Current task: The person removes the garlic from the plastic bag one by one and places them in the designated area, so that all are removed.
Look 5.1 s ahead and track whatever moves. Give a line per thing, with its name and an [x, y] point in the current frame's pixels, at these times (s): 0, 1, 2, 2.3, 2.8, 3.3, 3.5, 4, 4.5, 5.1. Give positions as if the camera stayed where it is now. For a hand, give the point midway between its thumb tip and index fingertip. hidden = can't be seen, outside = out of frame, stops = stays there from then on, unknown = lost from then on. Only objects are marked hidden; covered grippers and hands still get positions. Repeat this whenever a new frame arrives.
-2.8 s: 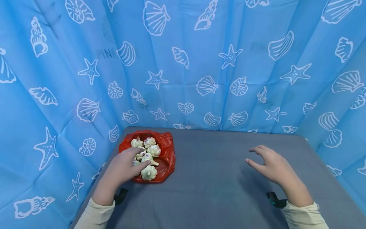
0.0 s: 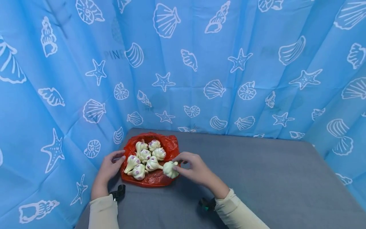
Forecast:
white garlic bulb: [170, 169] [244, 154] stops
purple-streaked garlic bulb: [153, 164] [153, 164] [153, 164] [153, 164] [151, 165] [152, 165] [153, 165] [192, 148] [225, 149] [226, 152]
right hand: [177, 166] [248, 149] [192, 153] [163, 159] [152, 166] [153, 166] [154, 164] [194, 149] [227, 149] [228, 151]

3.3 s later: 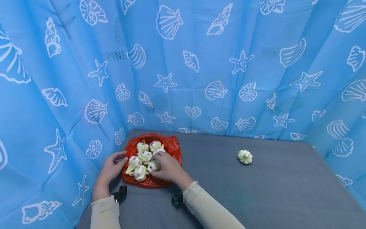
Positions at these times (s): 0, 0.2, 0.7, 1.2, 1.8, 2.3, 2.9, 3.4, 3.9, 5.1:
purple-streaked garlic bulb: [153, 166] [155, 165] [193, 149] [226, 150] [228, 153] stops
purple-streaked garlic bulb: [160, 151] [160, 151] [160, 151] [160, 151] [160, 151] [160, 151] [159, 153] [159, 153] [159, 151] [212, 156]
right hand: [154, 167] [156, 164] [196, 150] [228, 150] [229, 152] [199, 154] [163, 152] [163, 153] [164, 152] [217, 156]

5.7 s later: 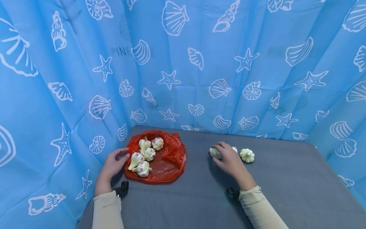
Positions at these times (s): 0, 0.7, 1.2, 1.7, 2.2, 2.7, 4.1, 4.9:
purple-streaked garlic bulb: [143, 169] [143, 169] [143, 169] [142, 169] [149, 165] [199, 165] [216, 167] [216, 167]
right hand: [215, 153] [170, 158] [149, 166] [145, 170] [155, 166] [204, 165] [187, 159] [152, 153]

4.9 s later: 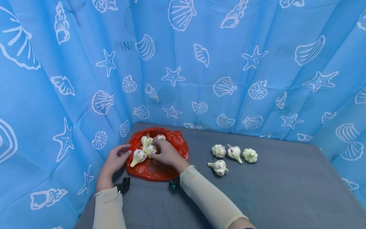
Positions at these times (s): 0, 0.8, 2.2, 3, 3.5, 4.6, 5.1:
purple-streaked garlic bulb: [151, 151] [158, 150] [238, 170] stops
purple-streaked garlic bulb: [138, 156] [138, 156] [138, 156] [138, 156] [138, 156] [144, 157] [185, 161]
right hand: [154, 150] [164, 149] [244, 169] [210, 157] [155, 157] [152, 154] [195, 160]

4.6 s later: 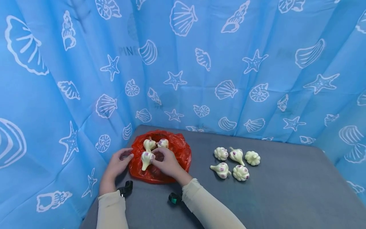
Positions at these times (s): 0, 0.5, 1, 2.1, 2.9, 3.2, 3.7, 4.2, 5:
purple-streaked garlic bulb: [147, 159] [187, 163] [251, 166] [256, 177] stops
purple-streaked garlic bulb: [163, 144] [163, 144] [163, 144] [163, 144] [163, 144] [163, 144] [162, 145] [168, 143] [271, 154]
right hand: [154, 157] [197, 163] [261, 166] [264, 171] [169, 149] [163, 144] [163, 144] [171, 144] [275, 153]

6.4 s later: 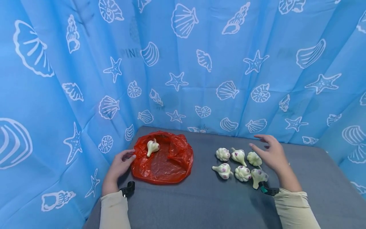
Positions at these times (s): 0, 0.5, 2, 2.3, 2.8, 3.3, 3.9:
white garlic bulb: [153, 146] [153, 146] [154, 146] [167, 153] [246, 151] [287, 169] [284, 174]
right hand: [255, 140] [184, 141] [159, 145] [174, 152] [254, 153] [296, 169] [292, 174]

